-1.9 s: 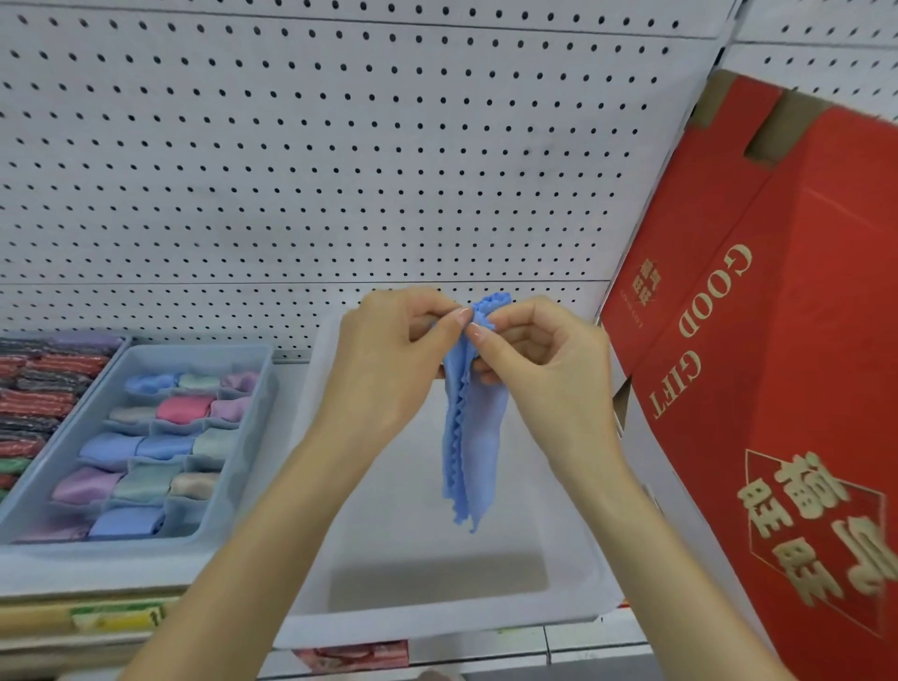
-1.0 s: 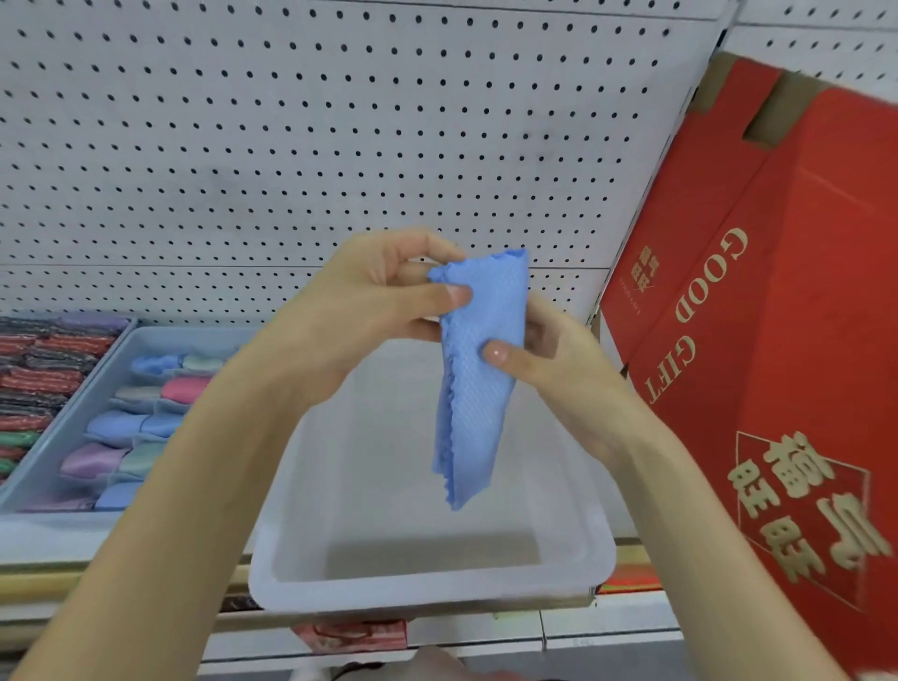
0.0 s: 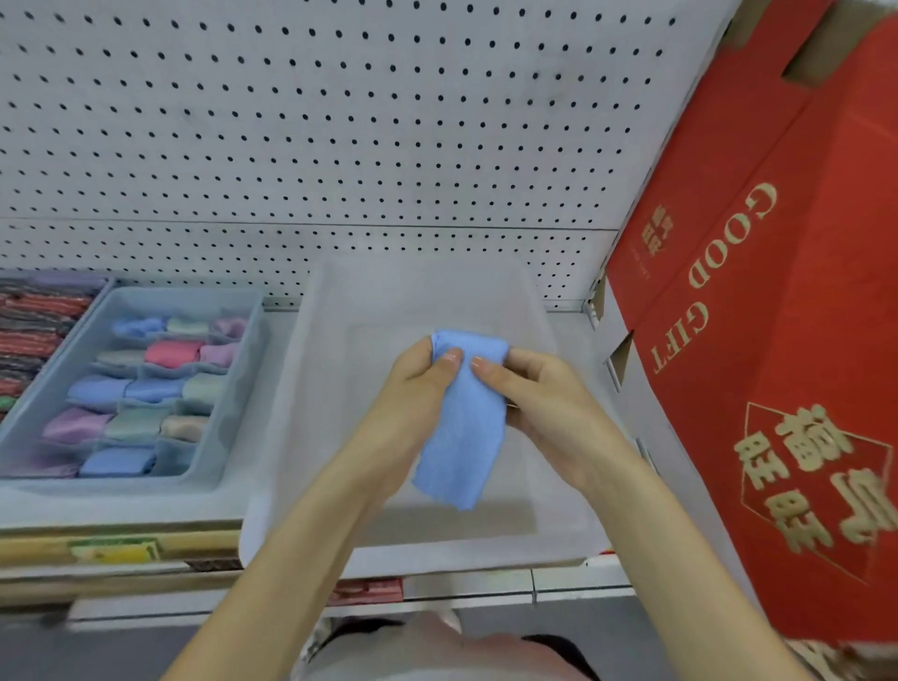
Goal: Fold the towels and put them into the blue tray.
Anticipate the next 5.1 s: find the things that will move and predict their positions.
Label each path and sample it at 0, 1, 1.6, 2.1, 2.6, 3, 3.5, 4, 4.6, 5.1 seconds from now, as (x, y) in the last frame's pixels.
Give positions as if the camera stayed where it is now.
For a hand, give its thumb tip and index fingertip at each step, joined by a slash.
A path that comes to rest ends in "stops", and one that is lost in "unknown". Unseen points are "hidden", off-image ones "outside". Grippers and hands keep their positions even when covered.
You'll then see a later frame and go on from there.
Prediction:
light blue towel: (464, 418) (498, 266) (447, 300) (454, 371) (460, 407) (437, 388) (328, 402) (105, 415) (149, 455) (160, 460)
left hand: (458, 351)/(485, 351) (451, 207)/(468, 195) (458, 288)/(458, 267) (442, 382)/(451, 347) (451, 372)/(455, 384) (390, 342)/(444, 362) (323, 407)/(319, 389) (60, 393)/(65, 388) outside/(31, 426) outside/(3, 409)
right hand: (475, 359)/(456, 364) (553, 234)/(507, 227) (482, 311)/(477, 315) (467, 389)/(473, 348) (476, 365)/(483, 380) (449, 373)/(443, 353) (330, 400)/(331, 379) (124, 424)/(117, 411) (206, 489)/(151, 452) (154, 435)/(162, 451)

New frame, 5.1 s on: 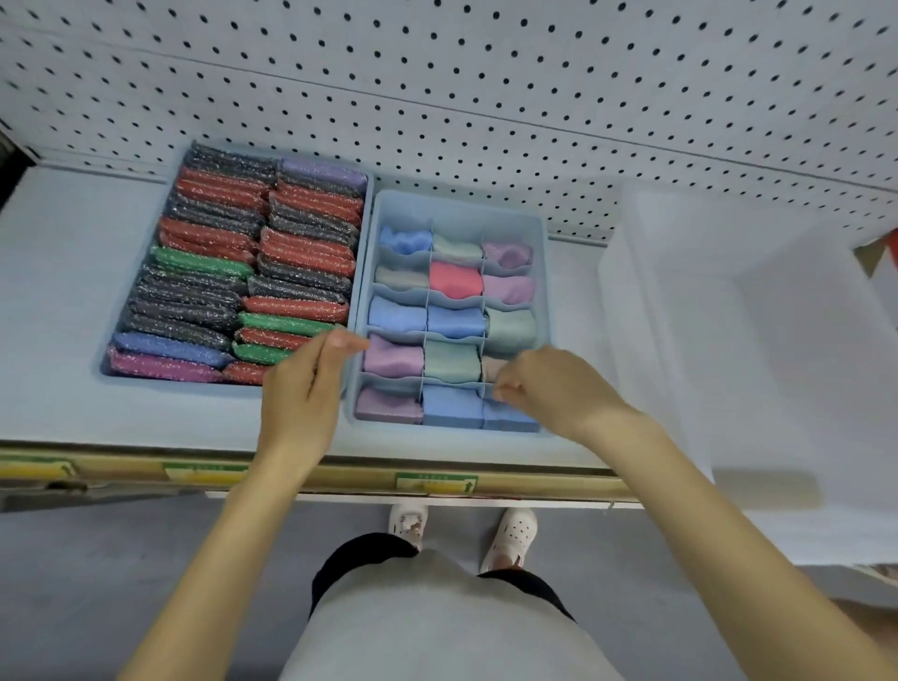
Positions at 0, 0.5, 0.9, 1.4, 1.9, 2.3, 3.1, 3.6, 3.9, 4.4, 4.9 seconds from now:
left hand: (336, 332)/(368, 346) (315, 342)/(356, 344) (308, 332)/(354, 334) (308, 289)/(346, 296) (360, 267)/(364, 265) (361, 266)/(365, 264) (360, 264)/(363, 259) (363, 270)/(363, 261) stops
right hand: (502, 385)/(511, 402) (363, 398)/(377, 410) (385, 346)/(386, 355) (419, 277)/(406, 272) (391, 267)/(400, 281) (393, 236)/(400, 247) (484, 234)/(475, 234) (494, 248)/(497, 255) (509, 280)/(508, 286) (503, 295)/(508, 295) (458, 284)/(450, 285)

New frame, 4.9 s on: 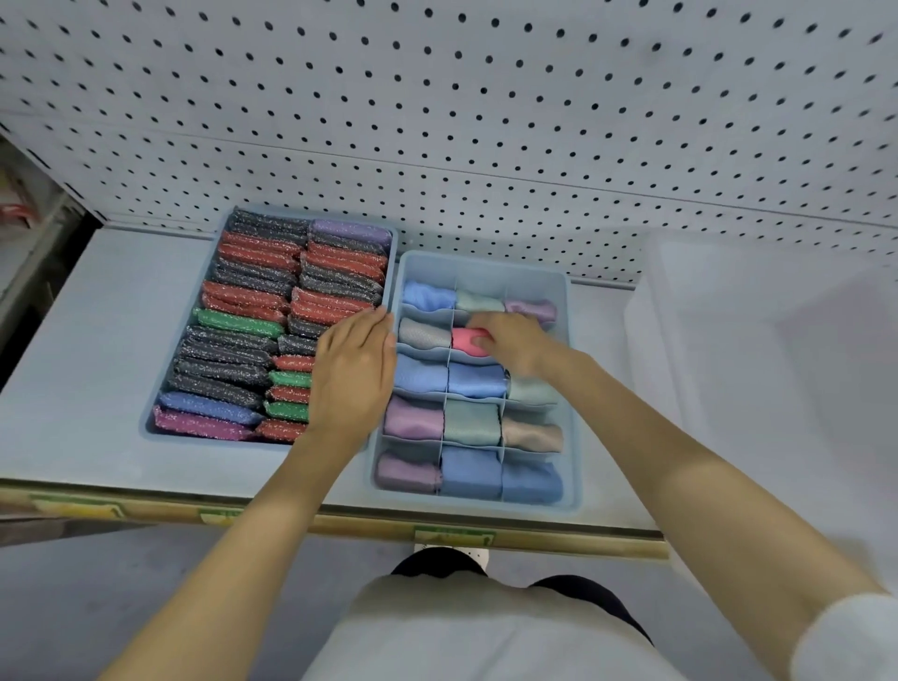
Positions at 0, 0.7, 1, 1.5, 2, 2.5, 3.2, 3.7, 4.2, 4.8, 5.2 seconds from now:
left hand: (386, 332)/(386, 321) (387, 334)/(385, 322) (387, 336)/(386, 322) (388, 360)/(390, 348) (385, 398)/(376, 363) (239, 341)/(236, 291) (254, 274)/(274, 240) (262, 245)/(280, 211) (237, 282)/(260, 239) (236, 363)/(259, 316) (230, 352)/(258, 293)
right hand: (478, 334)/(471, 333) (535, 381)/(527, 378) (526, 370)/(525, 371) (478, 419)/(473, 409) (480, 398)/(475, 402) (289, 352)/(290, 302) (283, 277)/(316, 269) (305, 250)/(330, 233) (262, 309)/(295, 266) (260, 371)/(308, 317) (251, 375)/(307, 308)

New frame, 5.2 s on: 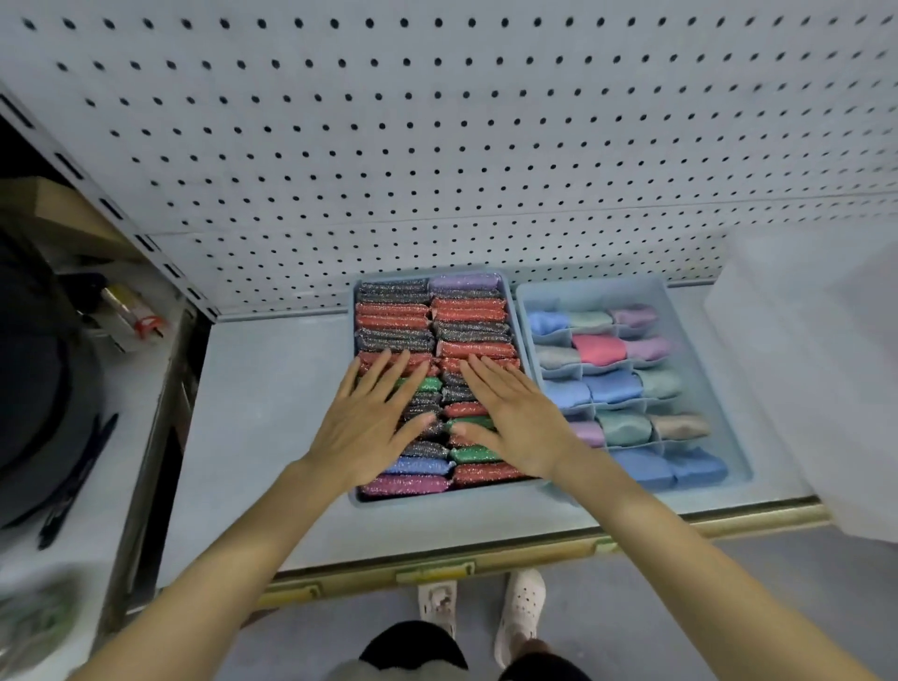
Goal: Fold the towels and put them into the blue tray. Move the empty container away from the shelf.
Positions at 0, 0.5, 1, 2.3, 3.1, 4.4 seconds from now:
white plastic container: (821, 365) (821, 365) (821, 365) outside outside outside
left hand: (428, 411)/(422, 353) (692, 370)/(677, 340) outside/(801, 392) unknown
right hand: (456, 427)/(463, 358) (724, 373)/(725, 336) outside outside outside unknown

